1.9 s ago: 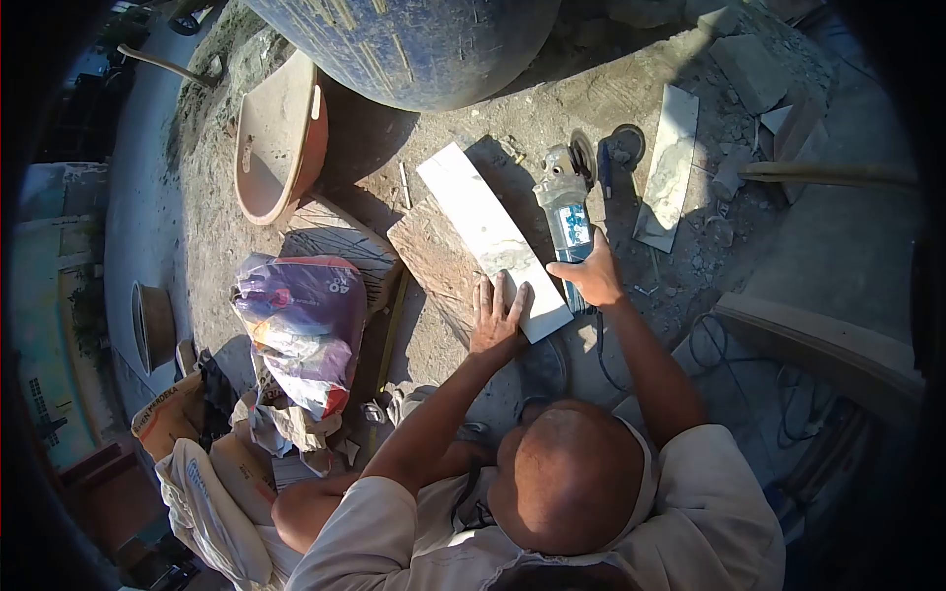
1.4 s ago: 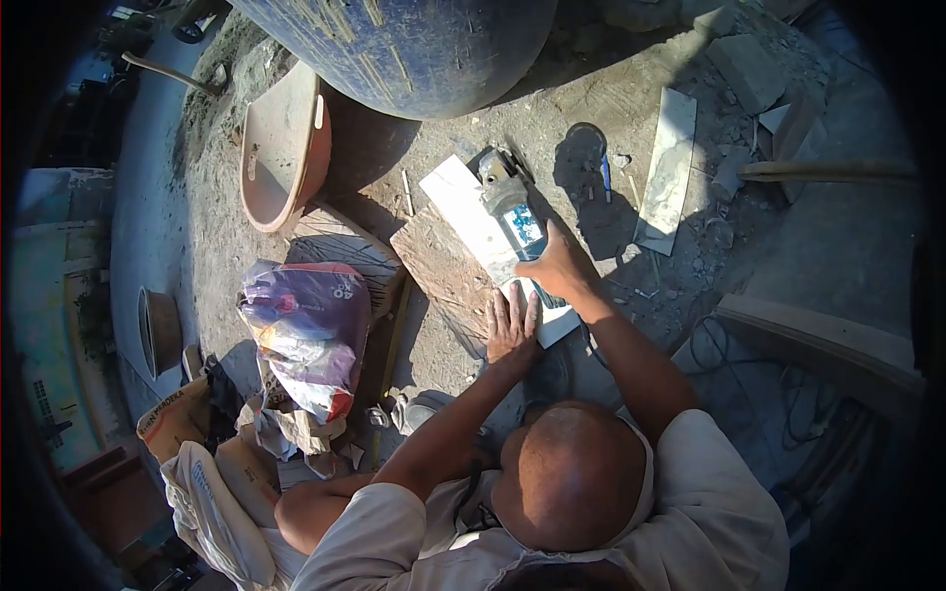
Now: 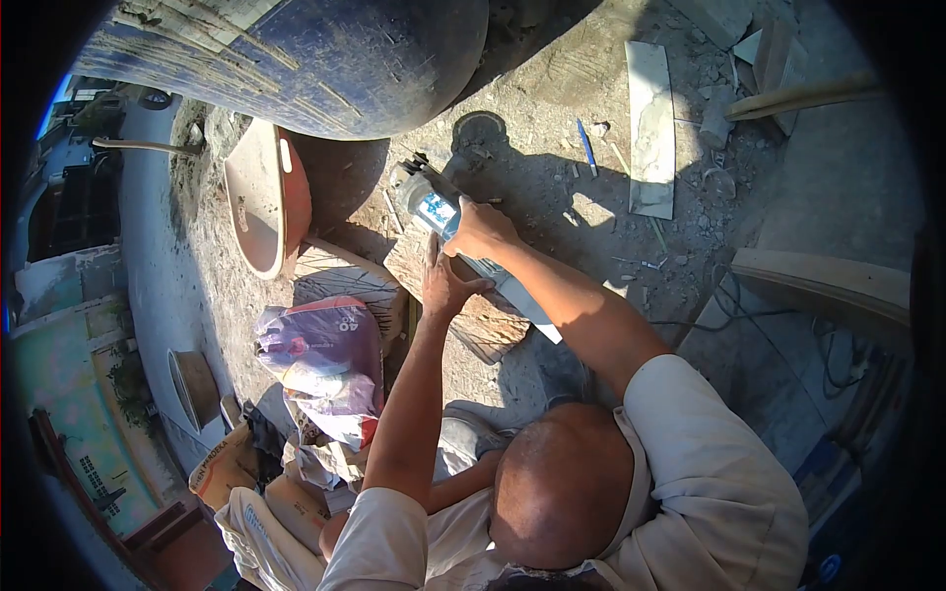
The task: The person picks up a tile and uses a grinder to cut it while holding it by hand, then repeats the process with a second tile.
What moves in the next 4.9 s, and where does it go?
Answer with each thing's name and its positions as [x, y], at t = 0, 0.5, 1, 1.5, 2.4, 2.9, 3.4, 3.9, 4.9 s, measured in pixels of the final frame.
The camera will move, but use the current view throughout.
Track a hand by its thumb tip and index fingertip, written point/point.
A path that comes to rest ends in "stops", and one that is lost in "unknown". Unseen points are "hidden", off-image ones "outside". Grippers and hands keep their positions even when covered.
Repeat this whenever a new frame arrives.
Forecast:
blue angle grinder: [436, 208] [434, 210] [434, 209] [432, 209] [434, 209] [437, 212] [447, 219] [462, 233] [499, 266]
right hand: [455, 251]/[468, 208] [454, 250]/[468, 207] [454, 253]/[467, 202] [454, 252]/[467, 202] [454, 253]/[467, 202] [458, 256]/[470, 203] [468, 265]/[481, 215] [485, 278]/[497, 225] [517, 306]/[533, 253]

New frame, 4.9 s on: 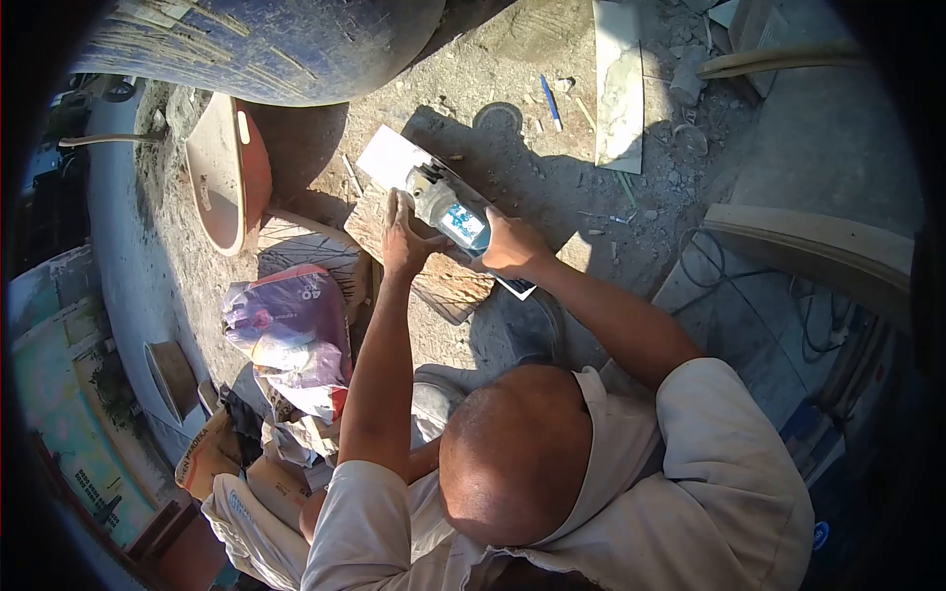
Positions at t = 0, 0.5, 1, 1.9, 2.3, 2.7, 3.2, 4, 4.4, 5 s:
blue angle grinder: [460, 222] [479, 237] [497, 254] [527, 278] [539, 291] [547, 298] [556, 304] [567, 313] [627, 277] [626, 283]
white marbled tile strip: [433, 211] [434, 209] [441, 208] [452, 208] [453, 208] [455, 208] [456, 209] [457, 209] [458, 210] [418, 206]
right hand: [479, 262]/[495, 208] [502, 286]/[517, 228] [520, 300]/[531, 245] [548, 324]/[558, 272] [558, 334]/[568, 284] [567, 340]/[574, 290] [573, 348]/[583, 295] [582, 357]/[593, 304] [621, 336]/[639, 286] [614, 345]/[634, 299]

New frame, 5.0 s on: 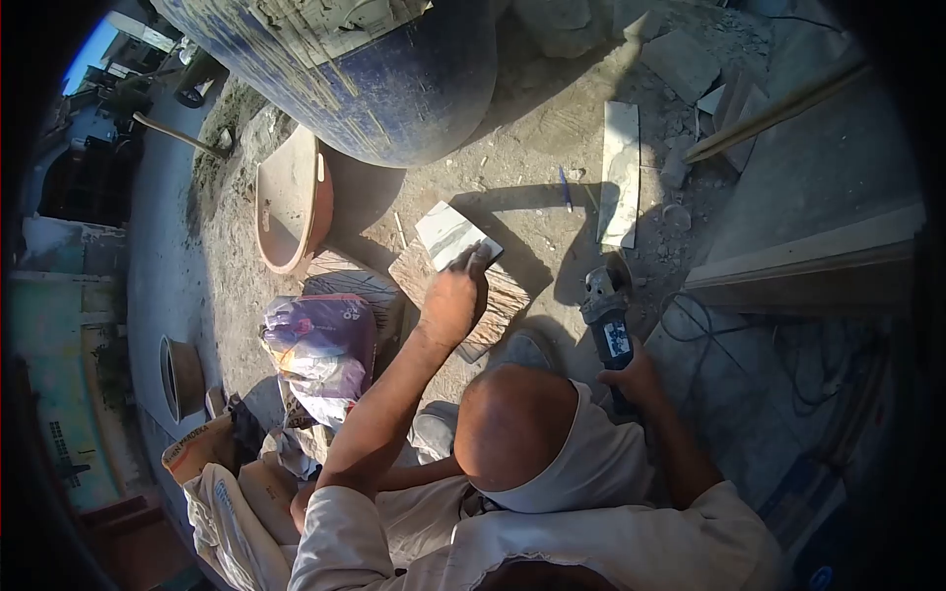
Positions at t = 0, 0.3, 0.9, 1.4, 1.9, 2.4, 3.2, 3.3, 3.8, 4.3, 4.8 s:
blue angle grinder: [612, 328] [607, 335] [614, 335] [598, 316] [559, 293] [466, 242] [433, 225] [431, 223] [430, 224] [431, 225] [436, 230]
white marbled tile strip: [458, 241] [438, 238] [438, 242] [468, 262] [475, 261] [464, 268] [467, 274] stops
left hand: [478, 278]/[483, 249] [443, 270]/[449, 247] [454, 279]/[464, 257] [536, 332]/[542, 313] [527, 322]/[518, 303] [496, 320]/[462, 280] unknown
right hand: [600, 378]/[619, 343] [597, 383]/[617, 347] [602, 384]/[620, 352] [589, 368]/[609, 335] [557, 338]/[584, 295] [476, 279]/[493, 244] [445, 261]/[461, 225] [444, 259]/[460, 224] [442, 259]/[459, 224] [441, 260]/[458, 220] [447, 265]/[463, 228]

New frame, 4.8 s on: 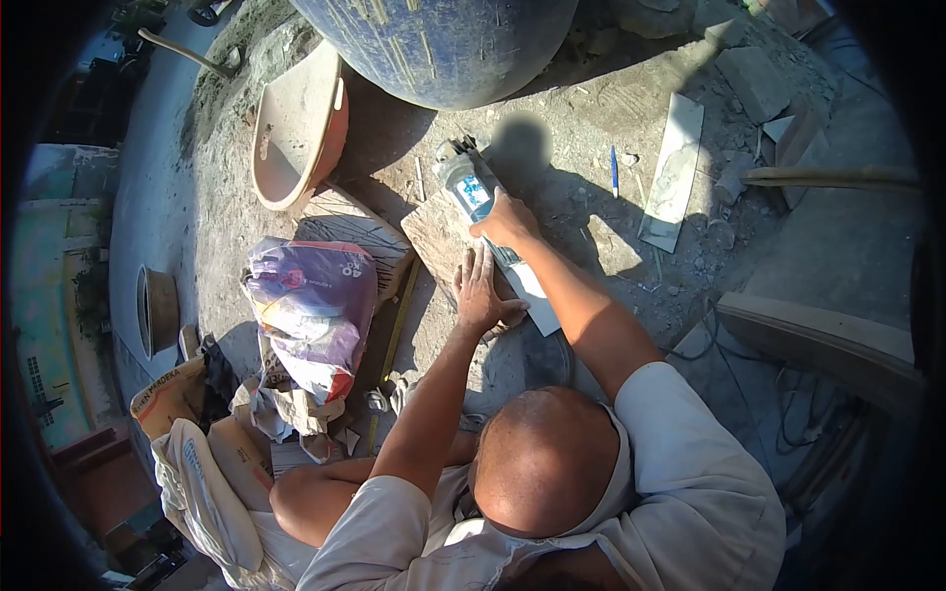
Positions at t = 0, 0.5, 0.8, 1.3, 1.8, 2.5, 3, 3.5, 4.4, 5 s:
blue angle grinder: [470, 189] [478, 201] [485, 211] [498, 231] [508, 246] [525, 271] [537, 291] [550, 311] [571, 342] [603, 377]
white marbled tile strip: [498, 250] [500, 252] [499, 246] [498, 244] [495, 242] [493, 232] [495, 228] [504, 232] stops
right hand: [478, 233]/[501, 193] [487, 246]/[512, 203] [492, 256]/[518, 213] [507, 274]/[532, 228] [517, 290]/[542, 245] [529, 314]/[556, 269] [542, 337]/[570, 291] [555, 358]/[582, 310] [571, 387]/[595, 341] [594, 417]/[621, 376]

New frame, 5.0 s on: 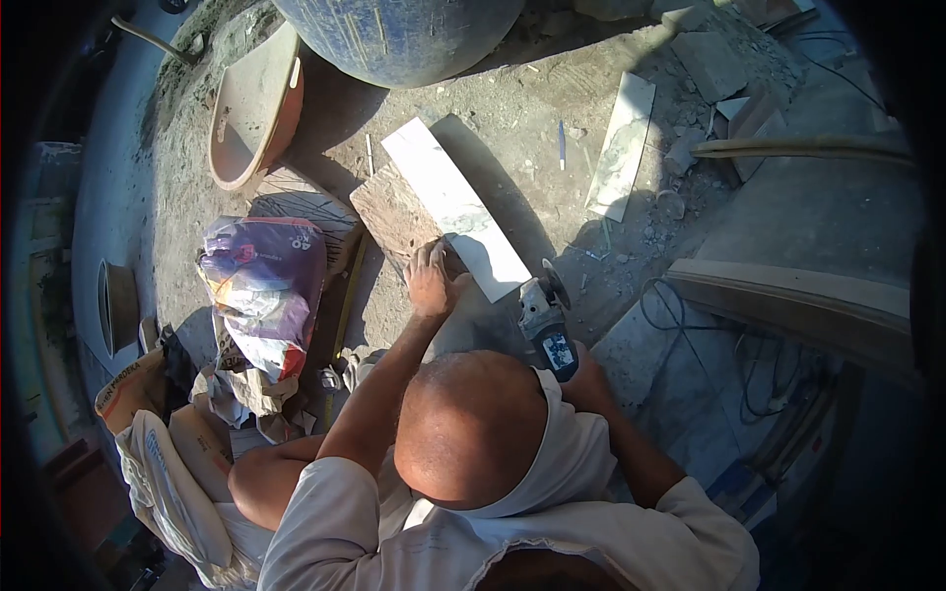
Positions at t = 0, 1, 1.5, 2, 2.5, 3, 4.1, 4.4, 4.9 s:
blue angle grinder: [553, 341] [599, 328] [613, 313] [595, 267] [550, 250] [575, 190] [567, 186] stops
white marbled tile strip: [455, 207] [421, 181] [431, 206] [422, 216] [422, 216] [417, 204] [359, 230] [337, 233] [328, 262]
left hand: [471, 283]/[441, 247] [401, 210]/[412, 211] [434, 270]/[442, 265] [541, 301]/[521, 284] [553, 252]/[557, 244] [474, 250]/[411, 231] [347, 226]/[376, 234] [313, 234]/[358, 226] [305, 228]/[348, 233]
right hand: [546, 382]/[571, 341] [576, 375]/[599, 338] [585, 353]/[600, 327] [565, 315]/[586, 288] [531, 298]/[562, 266] [563, 227]/[598, 207] [560, 221]/[587, 198] [557, 226]/[586, 202] [555, 229]/[589, 195]

